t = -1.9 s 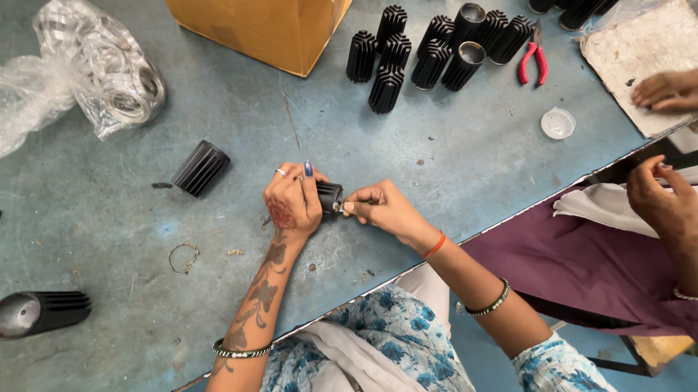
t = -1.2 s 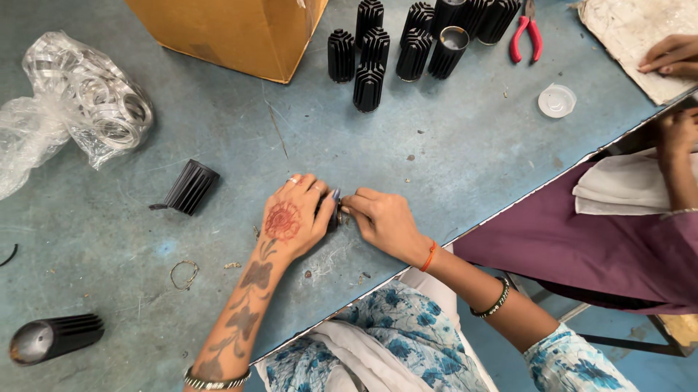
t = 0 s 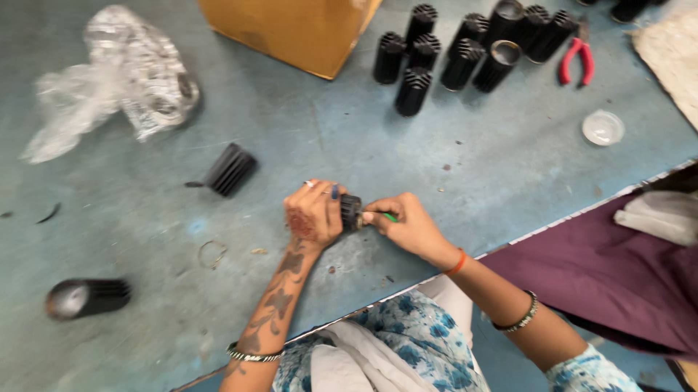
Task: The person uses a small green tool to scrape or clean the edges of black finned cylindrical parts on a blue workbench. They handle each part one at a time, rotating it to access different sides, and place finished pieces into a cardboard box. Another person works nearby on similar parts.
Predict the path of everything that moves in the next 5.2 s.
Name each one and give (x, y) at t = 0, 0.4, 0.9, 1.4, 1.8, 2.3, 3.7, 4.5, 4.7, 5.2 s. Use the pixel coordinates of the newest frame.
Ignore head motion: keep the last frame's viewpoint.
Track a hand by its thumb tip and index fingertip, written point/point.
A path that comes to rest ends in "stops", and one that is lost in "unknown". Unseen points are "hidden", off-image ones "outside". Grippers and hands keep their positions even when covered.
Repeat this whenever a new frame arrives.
black finned cylinder: (344, 211) (342, 209) (356, 205) stops
black finned cylinder: (230, 170) (230, 170) (319, 139) (443, 146) (548, 152) stops
black finned cylinder with silver interior: (88, 297) (88, 297) hidden hidden hidden hidden hidden hidden (390, 137) (495, 152)
black finned cylinder with brownish rim: (497, 65) (497, 65) (497, 65) (497, 65) (497, 65) (544, 87) (553, 106) stops
left hand: (334, 189)/(338, 196) (335, 174)/(331, 155) (313, 160)/(305, 119) (552, 162)/(599, 121) (478, 82)/(489, 48) (550, 89)/(551, 86) (456, 68)/(468, 14) (292, 133)/(272, 100) (390, 160)/(396, 119) (470, 181)/(500, 113)
right hand: (365, 217)/(362, 220) (369, 206)/(366, 206) (356, 219)/(354, 216) (356, 216)/(355, 216) (339, 225)/(347, 216) outside (597, 167)/(588, 160) (566, 169)/(564, 159) (594, 140)/(583, 135) (601, 140)/(599, 132)

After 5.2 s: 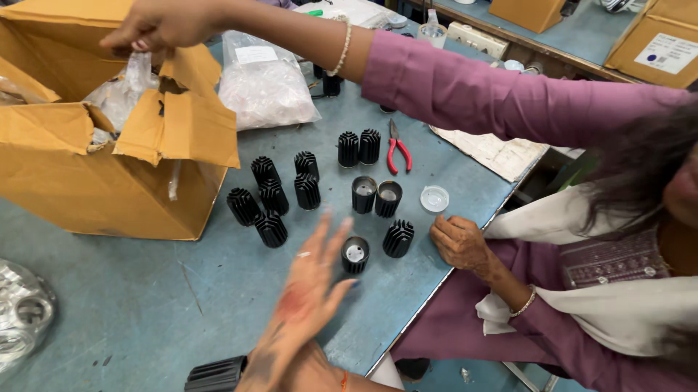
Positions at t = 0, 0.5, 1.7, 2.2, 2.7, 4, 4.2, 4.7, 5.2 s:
small green-handled scraping tool: hidden hidden (263, 349) (266, 355) (272, 352) (261, 355) (287, 354) (260, 351) (264, 349)
black finned cylinder: (216, 377) (227, 376) (218, 390) outside outside outside outside outside outside
left hand: (350, 285)/(341, 227) (203, 357)/(209, 354) (219, 346)/(237, 348) (228, 342)/(246, 347) (249, 347)/(250, 342) (219, 346)/(239, 349) (210, 347)/(234, 348) (214, 342)/(235, 344) (225, 337)/(244, 342)
right hand: (432, 214)/(426, 210) (267, 365)/(263, 363) (275, 346)/(270, 345) (273, 354)/(266, 349) (281, 350)/(274, 347) (270, 354)/(265, 351) (269, 358)/(263, 352) (275, 349)/(268, 348) (279, 344)/(265, 344)

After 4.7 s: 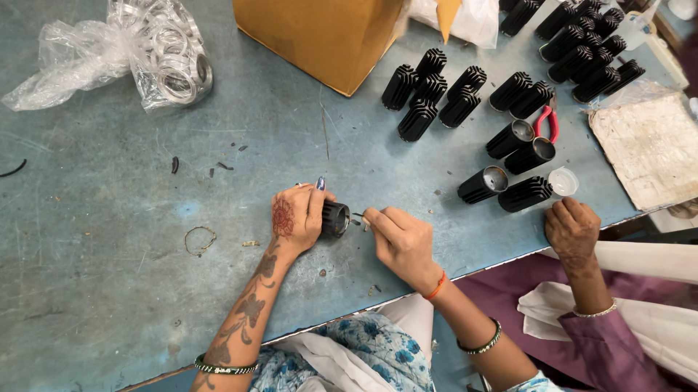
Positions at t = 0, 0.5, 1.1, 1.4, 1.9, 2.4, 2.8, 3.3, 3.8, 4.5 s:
small green-handled scraping tool: (359, 216) (359, 216) (354, 216) (373, 226) (368, 224) (372, 219) (372, 217) (372, 214) (392, 231) (336, 267)
black finned cylinder: (330, 218) (337, 219) (330, 218) (334, 219) (338, 227) (344, 227) (347, 225) (352, 221) (351, 219) (343, 201)
left hand: (322, 187)/(330, 200) (331, 189)/(335, 203) (319, 188)/(327, 202) (329, 194)/(330, 198) (343, 211)/(339, 204) (351, 193)/(345, 212) (353, 189)/(348, 211) (351, 185)/(352, 205) (342, 183)/(349, 203) (329, 176)/(342, 189)
right hand: (370, 221)/(368, 216) (371, 221)/(364, 213) (358, 220)/(355, 214) (352, 224)/(350, 228) (377, 226)/(377, 223) (382, 223)/(379, 218) (385, 220)/(377, 214) (383, 217)/(378, 214) (378, 224)/(375, 219) (346, 264)/(341, 270)

